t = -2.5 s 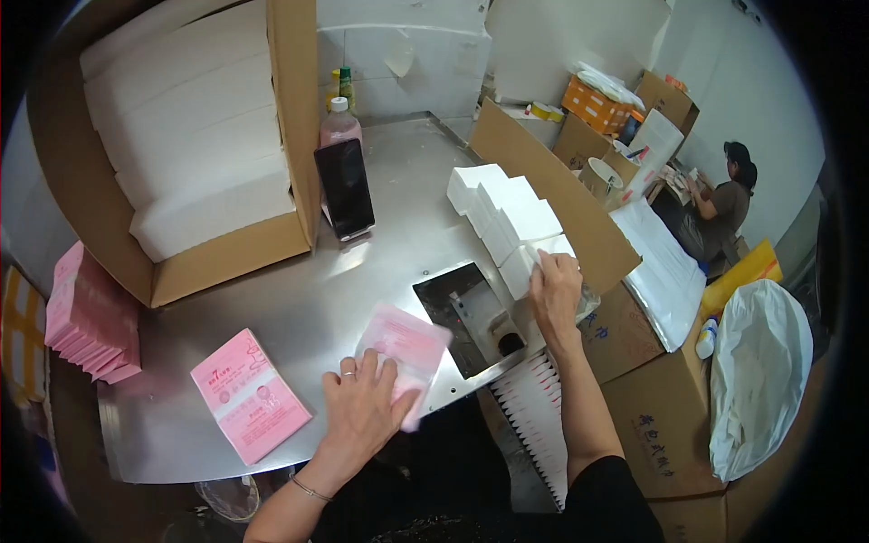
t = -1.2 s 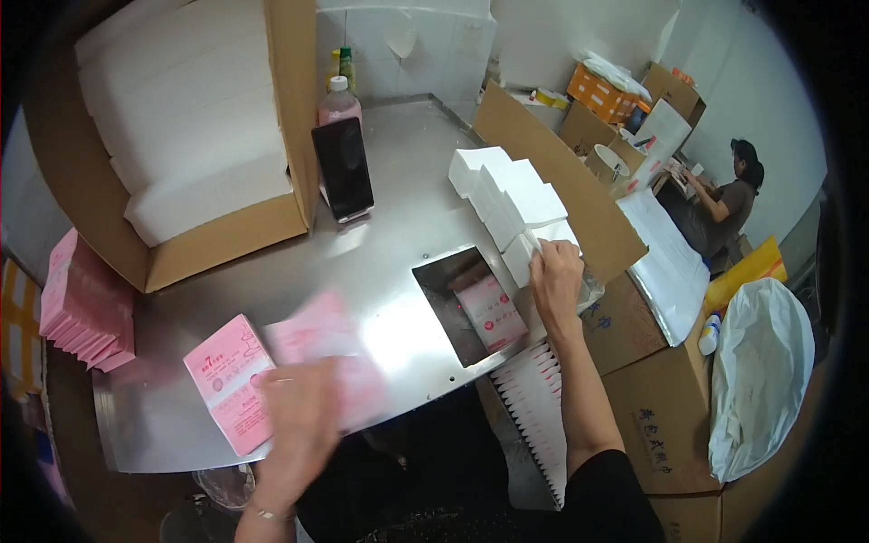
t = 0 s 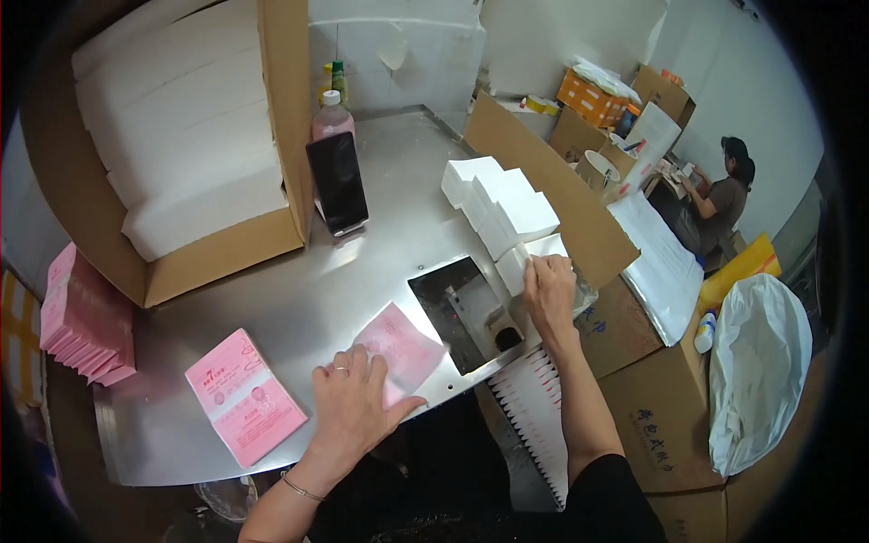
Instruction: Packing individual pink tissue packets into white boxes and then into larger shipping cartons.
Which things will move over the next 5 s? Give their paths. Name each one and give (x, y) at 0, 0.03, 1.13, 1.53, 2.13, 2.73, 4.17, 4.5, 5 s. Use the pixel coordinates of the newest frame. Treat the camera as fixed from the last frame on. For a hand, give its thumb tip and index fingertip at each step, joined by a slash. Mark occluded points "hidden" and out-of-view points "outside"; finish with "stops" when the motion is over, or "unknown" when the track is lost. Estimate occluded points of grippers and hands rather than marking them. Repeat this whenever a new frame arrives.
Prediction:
pink tissue wrapper: (394, 358) (395, 359) (456, 325) (485, 317) hidden hidden hidden hidden hidden
pink tissue wrapper: (246, 396) (246, 396) (246, 396) (286, 378) (395, 352) (400, 354) (489, 327) hidden hidden
pink tissue wrapper: hidden hidden hidden hidden (247, 399) (247, 399) (364, 372) (400, 374) (396, 352)
left hand: (414, 395)/(377, 367) (415, 397)/(378, 370) (325, 438)/(330, 421) (292, 409)/(295, 398) (404, 395)/(383, 348) (415, 383)/(393, 354) (359, 400)/(362, 385) (405, 391)/(398, 385) (402, 395)/(381, 346)
right hand: (528, 265)/(530, 263) (529, 265)/(530, 262) (470, 313)/(466, 304) (527, 269)/(528, 263) (391, 389)/(381, 372) (523, 272)/(524, 271) (525, 270)/(527, 274) (532, 275)/(530, 258) (398, 383)/(387, 368)

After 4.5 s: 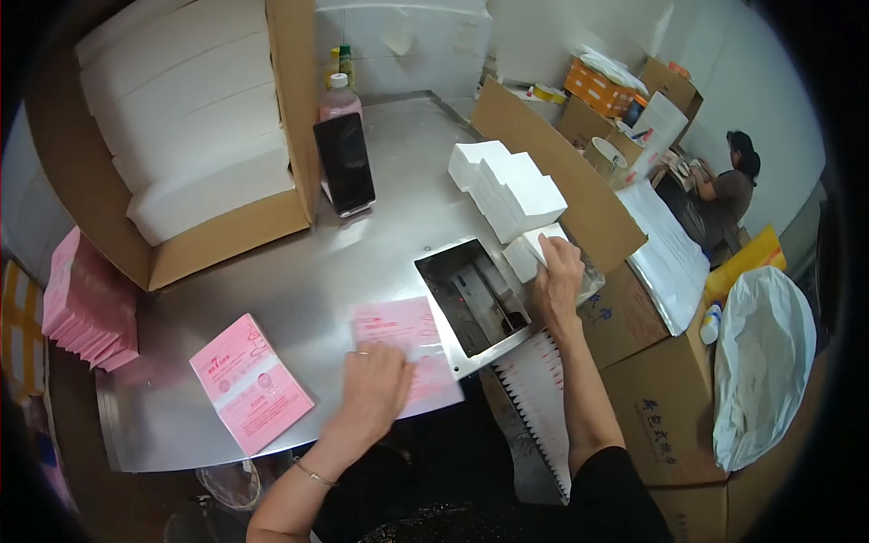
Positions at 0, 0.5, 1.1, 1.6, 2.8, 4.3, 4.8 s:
pink tissue wrapper: (405, 356) (401, 334) (409, 344) (415, 315) hidden hidden hidden
pink tissue wrapper: (251, 383) (251, 383) (251, 383) (251, 383) (405, 357) (403, 348) (457, 303)
left hand: (410, 373)/(403, 367) (406, 378)/(386, 327) (412, 374)/(397, 348) (399, 392)/(398, 339) (407, 380)/(408, 371) (388, 391)/(385, 345) (359, 432)/(369, 414)
right hand: (538, 259)/(536, 242) (403, 365)/(392, 350) (537, 263)/(532, 249) (417, 327)/(414, 311) (534, 260)/(535, 253) (427, 394)/(411, 373) (469, 309)/(470, 312)

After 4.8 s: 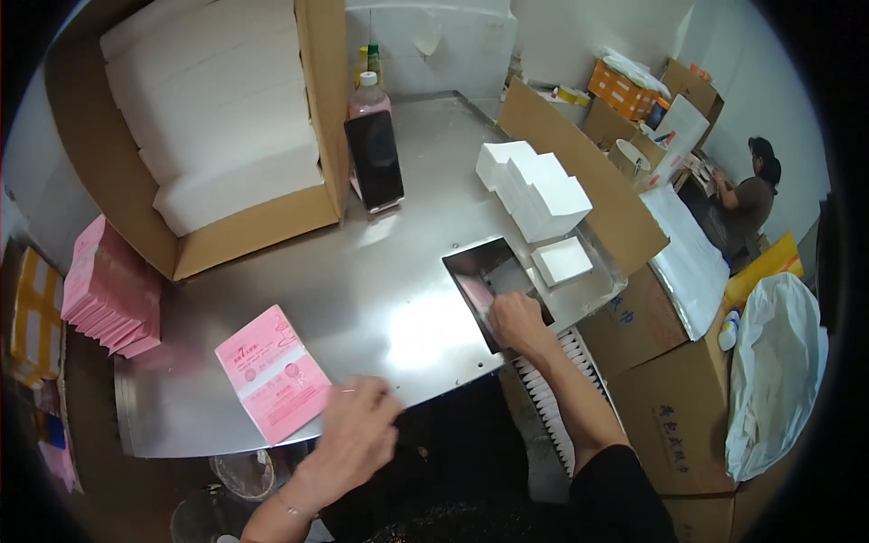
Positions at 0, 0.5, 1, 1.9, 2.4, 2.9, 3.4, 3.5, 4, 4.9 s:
pink tissue wrapper: (479, 301) (516, 304) hidden hidden hidden hidden hidden hidden hidden hidden
pink tissue wrapper: (274, 373) (328, 342) (418, 321) (431, 344) (424, 339) (481, 302) (518, 302) (518, 302) hidden hidden
pink tissue wrapper: hidden hidden (275, 373) (275, 373) (275, 373) (275, 373) (275, 373) (279, 345) (262, 337) (407, 329)
white folded tissue: hidden (557, 258) (523, 293) (433, 373) hidden hidden hidden hidden hidden hidden
white folded tissue: hidden hidden hidden (553, 261) (420, 374) hidden hidden hidden hidden hidden
white folded tissue: hidden hidden hidden hidden (555, 270) (555, 270) (587, 235) (608, 192) (561, 196) hidden
left hand: (378, 425)/(389, 407) (335, 394)/(345, 360) (434, 378)/(415, 322) (436, 369)/(412, 348) (418, 386)/(407, 338) (365, 422)/(345, 383) (298, 385)/(267, 334) (267, 374)/(249, 338) (266, 360)/(263, 356) (422, 367)/(403, 323)
right hand: (491, 307)/(492, 311) (556, 270)/(557, 258) (420, 354)/(420, 339) (548, 273)/(549, 274) (428, 387)/(415, 367) (491, 306)/(494, 304) (592, 245)/(592, 246) (591, 210)/(593, 204) (539, 210)/(544, 209) (429, 338)/(421, 325)

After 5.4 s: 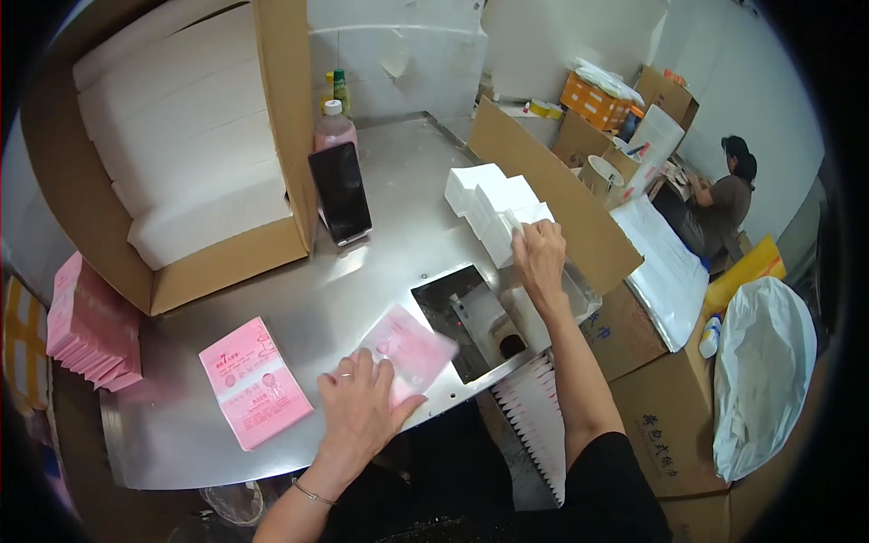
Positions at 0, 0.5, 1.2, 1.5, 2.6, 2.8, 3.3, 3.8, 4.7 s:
pink tissue wrapper: (405, 357) (394, 363) (464, 349) (494, 342) hidden hidden hidden hidden hidden
pink tissue wrapper: (255, 383) (255, 383) (255, 383) (248, 372) (394, 355) (379, 371) (401, 368) (415, 378) (474, 314)
stack of white folded tissues: (520, 236) (520, 236) (519, 232) (542, 264) (535, 272) stops
left hand: (412, 397)/(386, 367) (399, 408)/(387, 353) (244, 390)/(231, 374) (251, 387)/(239, 375) (401, 395)/(370, 349) (394, 400)/(375, 360) (407, 397)/(388, 374) (409, 406)/(399, 381) (388, 402)/(386, 380)
right hand: (518, 234)/(520, 228) (394, 381)/(386, 362) (479, 255)/(502, 222) (495, 283)/(520, 252) (377, 386)/(372, 370) (486, 310)/(490, 289) (531, 272)/(533, 266) (525, 288)/(522, 264) (533, 409)/(545, 367)

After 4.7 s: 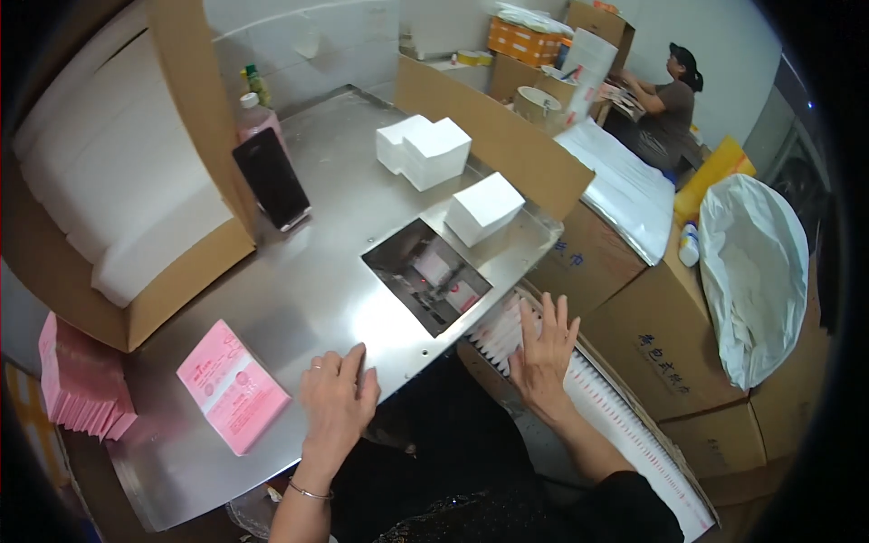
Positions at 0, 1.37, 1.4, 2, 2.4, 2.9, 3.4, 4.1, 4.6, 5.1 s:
pink tissue wrapper: (232, 386) (233, 379) (232, 377) (354, 336) (364, 337) (361, 338) (365, 304) (461, 273) hidden hidden
pink tissue wrapper: hidden hidden hidden (228, 384) (228, 384) (228, 384) (228, 384) (222, 374) (363, 338) (354, 337)
white folded tissue: hidden (493, 197) (492, 196) (374, 360) (356, 328) hidden hidden hidden hidden hidden
white folded tissue: hidden hidden hidden hidden hidden hidden hidden (497, 199) (377, 342) (349, 353)
left hand: (370, 374)/(362, 351) (233, 405)/(229, 392) (234, 405)/(230, 394) (377, 384)/(343, 341) (367, 368)/(347, 336) (380, 362)/(360, 339) (390, 373)/(360, 322) (233, 409)/(230, 397) (386, 382)/(350, 335) (388, 370)/(347, 341)
right hand: (524, 351)/(524, 305) (482, 210)/(489, 212) (485, 206)/(490, 212) (396, 382)/(376, 363) (453, 247)/(451, 224) (496, 214)/(489, 199) (359, 317)/(353, 299) (483, 212)/(490, 211) (385, 355)/(372, 335) (478, 226)/(481, 216)

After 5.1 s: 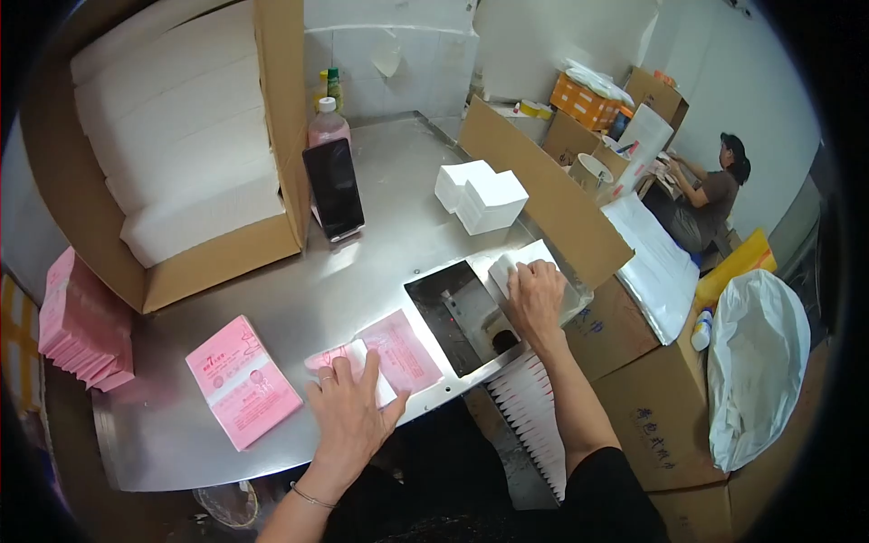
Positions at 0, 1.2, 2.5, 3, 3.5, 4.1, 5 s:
pink tissue wrapper: (377, 358) (459, 332) hidden hidden hidden hidden hidden
left hand: (402, 396)/(368, 361) (423, 421)/(423, 396) outside/(594, 529) outside/(599, 508) (574, 526)/(586, 484) (560, 504)/(577, 467) (564, 463)/(574, 423)
right hand: (512, 276)/(516, 268) (489, 353)/(484, 340) (599, 533)/outside (598, 532)/(616, 542) (599, 530)/(618, 541) (604, 531)/(620, 541) (600, 505)/(625, 521)

